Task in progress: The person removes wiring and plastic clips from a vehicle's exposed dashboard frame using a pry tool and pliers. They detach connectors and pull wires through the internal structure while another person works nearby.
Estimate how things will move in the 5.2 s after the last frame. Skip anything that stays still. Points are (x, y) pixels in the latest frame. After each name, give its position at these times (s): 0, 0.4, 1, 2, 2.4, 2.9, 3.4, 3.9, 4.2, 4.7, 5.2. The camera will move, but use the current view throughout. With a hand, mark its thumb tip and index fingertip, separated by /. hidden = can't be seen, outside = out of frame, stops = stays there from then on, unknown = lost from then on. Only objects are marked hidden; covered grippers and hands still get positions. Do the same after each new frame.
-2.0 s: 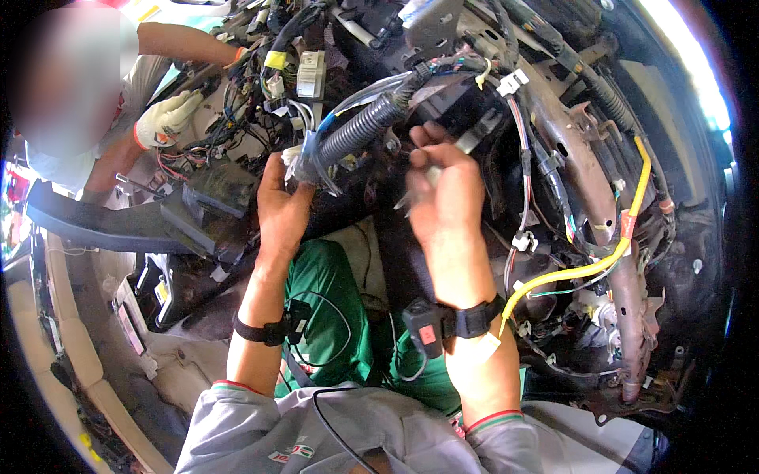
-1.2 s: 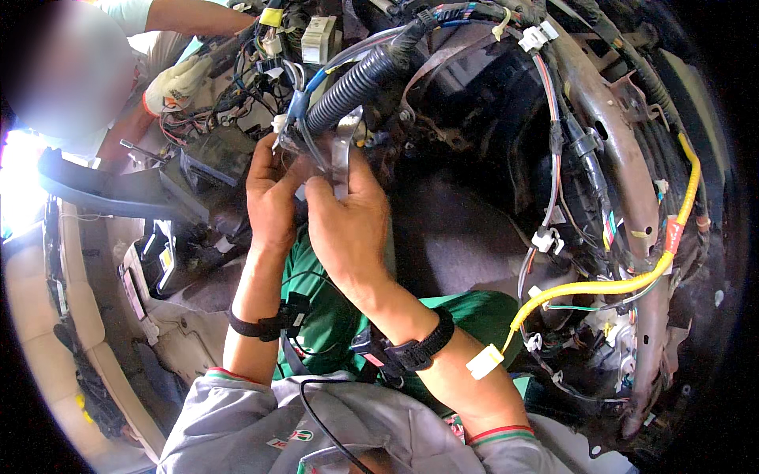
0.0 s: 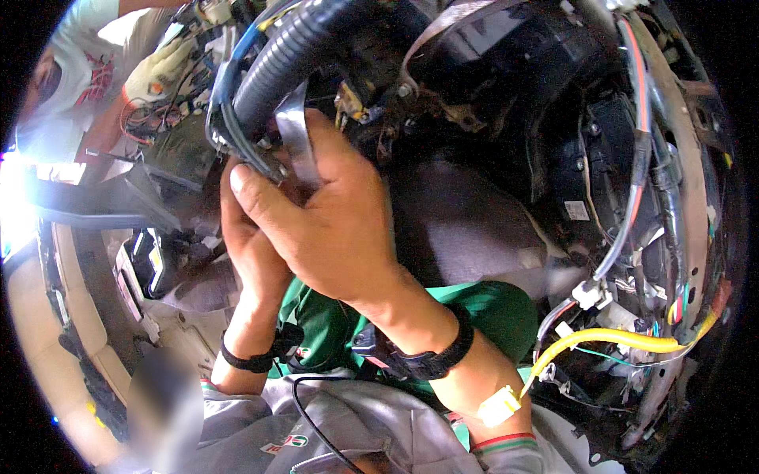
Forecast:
metal forked pry tool: (298, 140) (285, 171) (288, 161) (273, 163) (286, 158) (314, 166) (364, 155) (381, 140) (392, 138) (377, 135) (304, 148)
wire bundle with black corrugated sleeve: (279, 65) (282, 55) (321, 45) (277, 55) (289, 49) (337, 86) (369, 79) (378, 34) outside outside (412, 47)
left hand: (276, 189)/(253, 156) (322, 215)/(302, 183) (394, 128)/(375, 109) (395, 131)/(386, 99) (400, 130)/(389, 93) (397, 139)/(384, 102) (275, 208)/(283, 184) (473, 22)/outside (414, 6)/outside (401, 18)/outside (337, 166)/(341, 111)
right hand: (245, 172)/(257, 134) (238, 221)/(245, 176) (244, 216)/(253, 143) (234, 229)/(247, 136) (239, 219)/(254, 127) (277, 203)/(295, 148) (318, 172)/(333, 143) (336, 162)/(342, 156) (345, 156)/(356, 136) (330, 155)/(345, 145) (286, 211)/(307, 171)

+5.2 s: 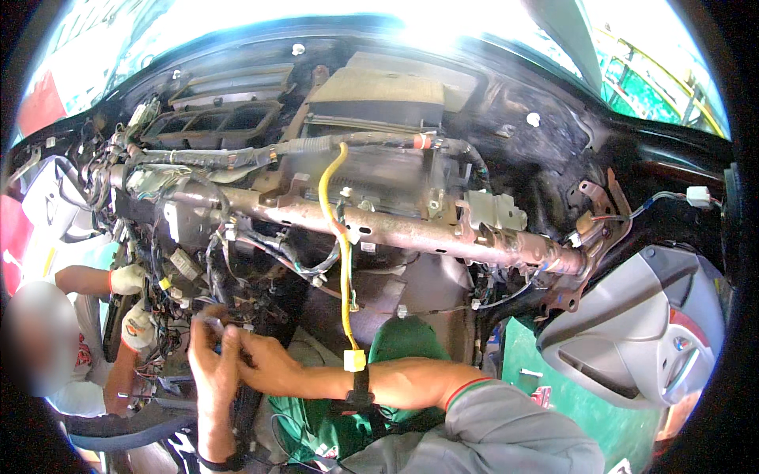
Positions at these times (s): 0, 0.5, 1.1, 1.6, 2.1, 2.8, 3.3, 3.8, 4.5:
metal forked pry tool: (221, 332) (219, 378) (299, 377) (297, 379) (299, 379) (295, 380) (294, 381) (294, 379) (293, 385)
long gray taped wiring harness: (313, 145) (313, 145) (325, 145) (325, 141) (329, 142) (321, 147) (316, 151) stops
left hand: (229, 328)/(221, 312) (227, 370)/(247, 379) (301, 382)/(295, 385) (301, 385)/(294, 386) (303, 385)/(296, 387) (298, 384)/(291, 386) (297, 385)/(291, 387) (298, 385)/(290, 387) (293, 384)/(285, 381)
right hand: (233, 359)/(231, 342) (287, 400)/(276, 382) (431, 151)/(437, 121) (422, 153)/(430, 133) (428, 151)/(429, 133) (462, 164)/(464, 144) (458, 169)/(465, 150) (457, 160)/(470, 152) (458, 158)/(463, 147)

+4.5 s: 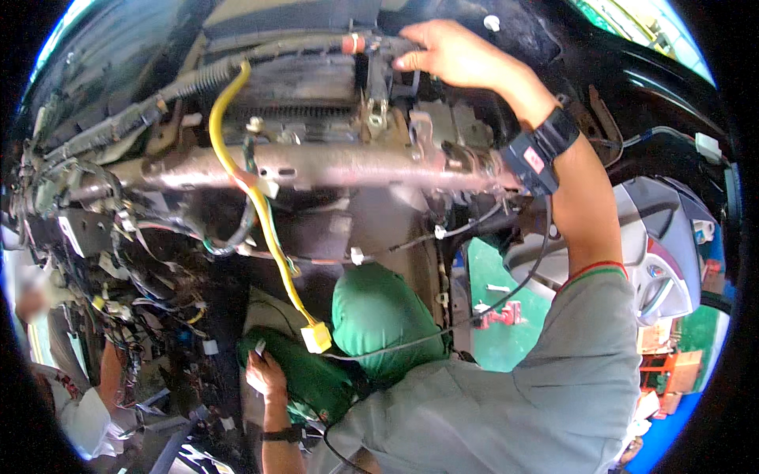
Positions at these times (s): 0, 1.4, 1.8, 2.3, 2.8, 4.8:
metal forked pry tool: (260, 348) (259, 336) stops
long gray taped wiring harness: (211, 77) (217, 60) (227, 63) (237, 59) (241, 58) (226, 62)
left hand: (260, 348)/(251, 347) (266, 342)/(261, 346) (274, 340)/(267, 344) (273, 342)/(267, 345) (269, 343)/(262, 345) (267, 342)/(260, 344)
right hand: (399, 59)/(404, 47) (459, 93)/(457, 78) (414, 57)/(413, 30) (405, 59)/(410, 39) (390, 68)/(401, 41) (391, 59)/(369, 15)

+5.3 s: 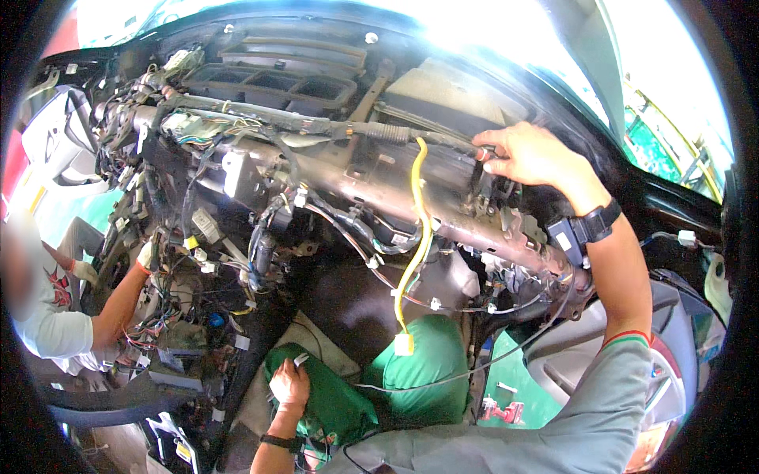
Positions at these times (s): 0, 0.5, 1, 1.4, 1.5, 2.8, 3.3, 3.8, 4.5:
long gray taped wiring harness: (389, 133) (335, 125) (332, 125) (340, 124) (339, 121) hidden hidden hidden hidden
left hand: (300, 367)/(293, 369) (305, 365)/(297, 366) (307, 365)/(299, 365) (307, 367)/(299, 367) (307, 367)/(300, 367) (308, 370)/(301, 368) (306, 369)/(298, 368) (251, 344)/(264, 341) (216, 175)/(203, 182)
right hand: (491, 165)/(479, 139) (344, 149)/(357, 126) (326, 149)/(353, 131) (324, 149)/(360, 126) (328, 147)/(358, 116) (327, 119)/(320, 99) (316, 118)/(324, 107) (305, 121)/(314, 109) (324, 120)/(322, 103)

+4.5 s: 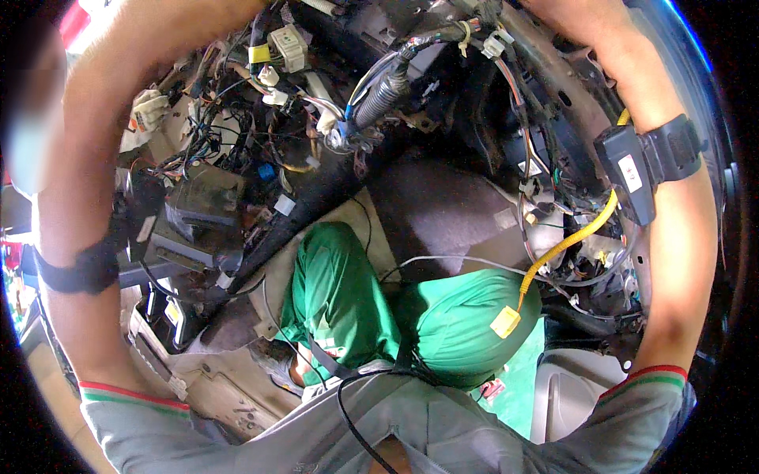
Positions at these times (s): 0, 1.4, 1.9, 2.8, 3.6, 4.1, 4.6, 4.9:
metal forked pry tool: hidden hidden hidden hidden (322, 17) (283, 17) (246, 20) outside
left hand: outside outside outside outside (307, 42)/(299, 27) (169, 7)/outside (227, 51)/(214, 58) outside/(344, 21)

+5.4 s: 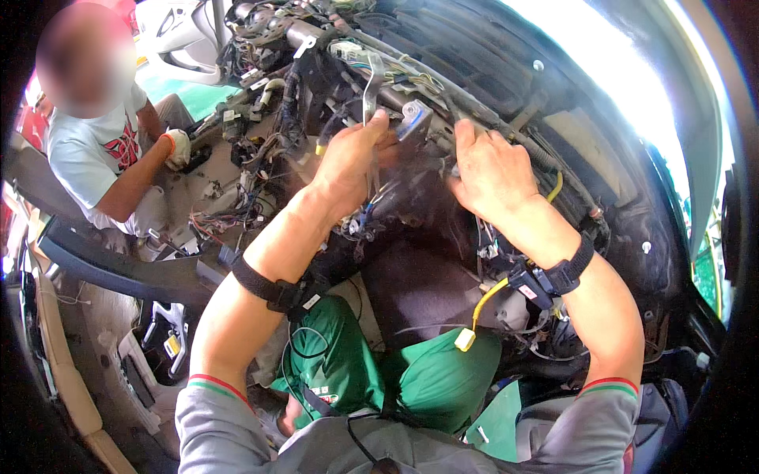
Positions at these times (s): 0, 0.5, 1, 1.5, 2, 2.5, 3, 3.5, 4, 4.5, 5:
metal forked pry tool: (370, 101) (334, 228) (325, 322) (333, 325) (332, 324) (332, 322) (335, 319) (330, 322) (326, 323) stops
wire bundle with black corrugated sleeve: (401, 199) (401, 199) (401, 199) (401, 199) (401, 199) (401, 199) (401, 199) (402, 190) (375, 200) (353, 191) (360, 197)
long gray taped wiring harness: (536, 152) (536, 152) (456, 76) (461, 78) (471, 76) (539, 153) stops
left hand: (381, 109)/(394, 133) (342, 242)/(357, 263) (327, 328)/(324, 341) (334, 333)/(327, 341) (333, 333)/(326, 338) (333, 331)/(326, 336) (336, 329)/(328, 334) (330, 330)/(323, 337) (325, 332)/(318, 340) (325, 333)/(322, 333) (321, 334)/(315, 341)
right hand: (460, 169)/(470, 138) (469, 154)/(470, 131) (464, 93)/(443, 58) (444, 95)/(446, 61) (449, 72)/(455, 61) (434, 101)/(430, 70) (406, 147)/(414, 137) (385, 222)/(406, 204) (345, 253)/(358, 220) (323, 267)/(327, 221) (335, 269)/(345, 218)

